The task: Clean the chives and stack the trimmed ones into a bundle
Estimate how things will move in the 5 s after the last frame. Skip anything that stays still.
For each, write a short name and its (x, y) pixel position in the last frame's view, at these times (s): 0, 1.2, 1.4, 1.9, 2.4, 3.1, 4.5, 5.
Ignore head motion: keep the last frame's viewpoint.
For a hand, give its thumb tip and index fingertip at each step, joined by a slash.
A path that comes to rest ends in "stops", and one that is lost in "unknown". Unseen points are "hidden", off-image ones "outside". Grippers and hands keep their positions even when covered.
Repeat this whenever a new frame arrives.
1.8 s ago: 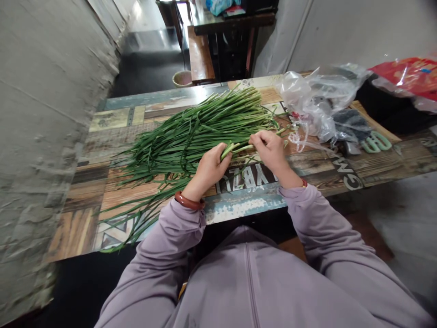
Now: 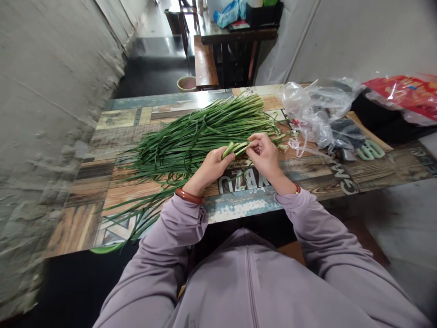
thick bunch of trimmed green chives: (178, 185) (175, 186) (178, 187) (180, 185) (179, 183) (177, 184) (179, 185) (163, 191)
left hand: (237, 155)/(235, 160) (236, 153)/(230, 161) (235, 156)/(226, 163) (237, 159)/(229, 165) (234, 154)/(228, 159) (236, 157)/(231, 163) (231, 162)/(234, 162) (208, 134)/(209, 136)
right hand: (248, 150)/(249, 141) (256, 150)/(251, 149) (265, 144)/(257, 141) (242, 149)/(243, 154) (247, 148)/(247, 150) (254, 146)/(254, 145) (238, 167)/(234, 132) (237, 157)/(229, 144)

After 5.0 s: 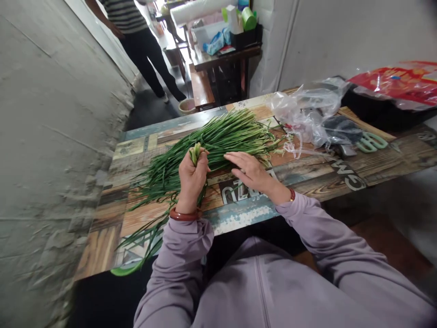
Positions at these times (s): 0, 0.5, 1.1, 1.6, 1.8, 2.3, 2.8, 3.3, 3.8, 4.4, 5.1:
thick bunch of trimmed green chives: (171, 208) (181, 199) (190, 190) (188, 192) (190, 192) (192, 193) (194, 193) (193, 194) (195, 197) (190, 200) (188, 196)
right hand: (235, 168)/(226, 156) (230, 177)/(222, 164) (261, 144)/(254, 140) (262, 147)/(260, 147) (260, 150)/(259, 153) (250, 154)/(252, 159) (247, 163)/(245, 155) (256, 153)/(254, 153) (251, 161)/(251, 165) (270, 147)/(263, 147) (256, 159)/(257, 157)

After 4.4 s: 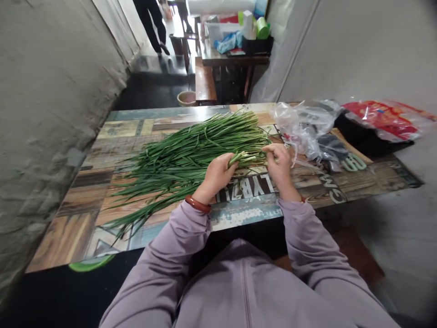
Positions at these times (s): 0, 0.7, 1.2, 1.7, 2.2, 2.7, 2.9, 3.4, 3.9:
left hand: (237, 163)/(235, 168) (236, 158)/(235, 157) (235, 157)/(237, 158) (241, 164)/(239, 165) (240, 164)/(236, 168) stops
right hand: (270, 153)/(263, 152) (254, 163)/(255, 161) (256, 158)/(252, 161) (251, 160)/(248, 161) (245, 165)/(247, 153) (251, 164)/(251, 151) (268, 153)/(267, 148) (246, 162)/(245, 161) (249, 160)/(246, 164)

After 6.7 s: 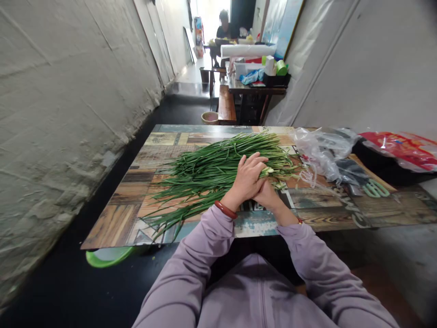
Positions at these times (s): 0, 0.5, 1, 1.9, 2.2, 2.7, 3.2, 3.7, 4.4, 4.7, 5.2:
thick bunch of trimmed green chives: (212, 196) (218, 196) (237, 174) (288, 150) (283, 156) (287, 158) (256, 172) (93, 164) (127, 191) (132, 191) (126, 184)
left hand: (268, 175)/(268, 174) (280, 193)/(274, 167) (220, 185)/(226, 166) (263, 175)/(264, 147) (254, 173)/(265, 166) (263, 179)/(259, 147) (247, 182)/(257, 169) (121, 156)/(118, 148) (162, 168)/(148, 165) (179, 168)/(165, 155) (231, 172)/(223, 142)
right hand: (243, 191)/(246, 176) (256, 175)/(248, 167) (282, 167)/(272, 169) (343, 144)/(327, 146) (347, 147)/(326, 148) (345, 143)/(332, 149) (314, 154)/(291, 162) (215, 221)/(207, 210) (220, 217)/(211, 210) (219, 217)/(210, 210) (216, 216)/(213, 207)

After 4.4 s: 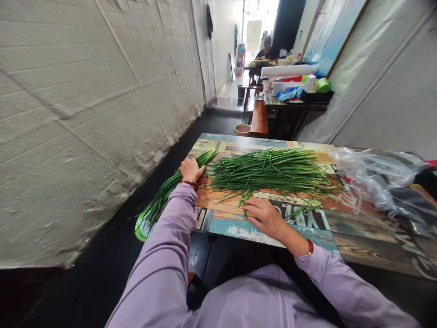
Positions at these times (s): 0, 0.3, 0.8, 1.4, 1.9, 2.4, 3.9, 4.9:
left hand: (205, 166)/(194, 162) (218, 167)/(209, 155) (263, 179)/(259, 150) (262, 175)/(261, 153) (275, 159)/(267, 141) (281, 154)/(272, 150) (279, 227)/(287, 221) (235, 206)/(236, 201)
right hand: (250, 217)/(243, 209) (249, 217)/(242, 209) (247, 215)/(244, 207) (260, 211)/(256, 205) (260, 208)/(256, 203) (275, 182)/(271, 180) (330, 205)/(326, 196) (317, 214)/(312, 208)

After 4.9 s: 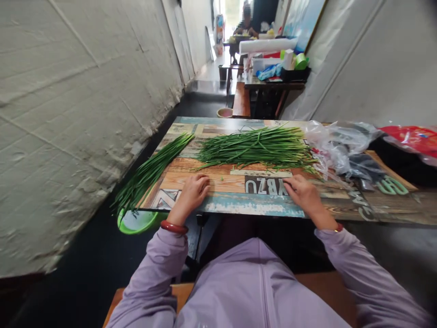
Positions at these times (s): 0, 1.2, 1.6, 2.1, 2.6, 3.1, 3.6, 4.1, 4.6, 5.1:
small bunch of a few chive stalks: hidden (267, 157) (281, 166) (276, 167) (282, 173) (276, 164) (269, 166) (267, 167) (265, 166) (260, 167)
left hand: (209, 186)/(211, 182) (257, 153)/(257, 153) (254, 152)/(255, 145) (242, 141)/(243, 135) (280, 167)/(278, 167) (284, 154)/(279, 155) (289, 162)/(283, 168) (289, 163)/(287, 167) (287, 163)/(285, 166) (281, 163)/(274, 169)
right hand: (284, 184)/(281, 180) (296, 157)/(294, 155) (328, 159)/(319, 160) (317, 155)/(312, 153) (321, 151)/(317, 151) (317, 150)/(313, 149) (303, 149)/(296, 151) (291, 155)/(290, 157) (290, 156)/(289, 160) (284, 161)/(284, 162)

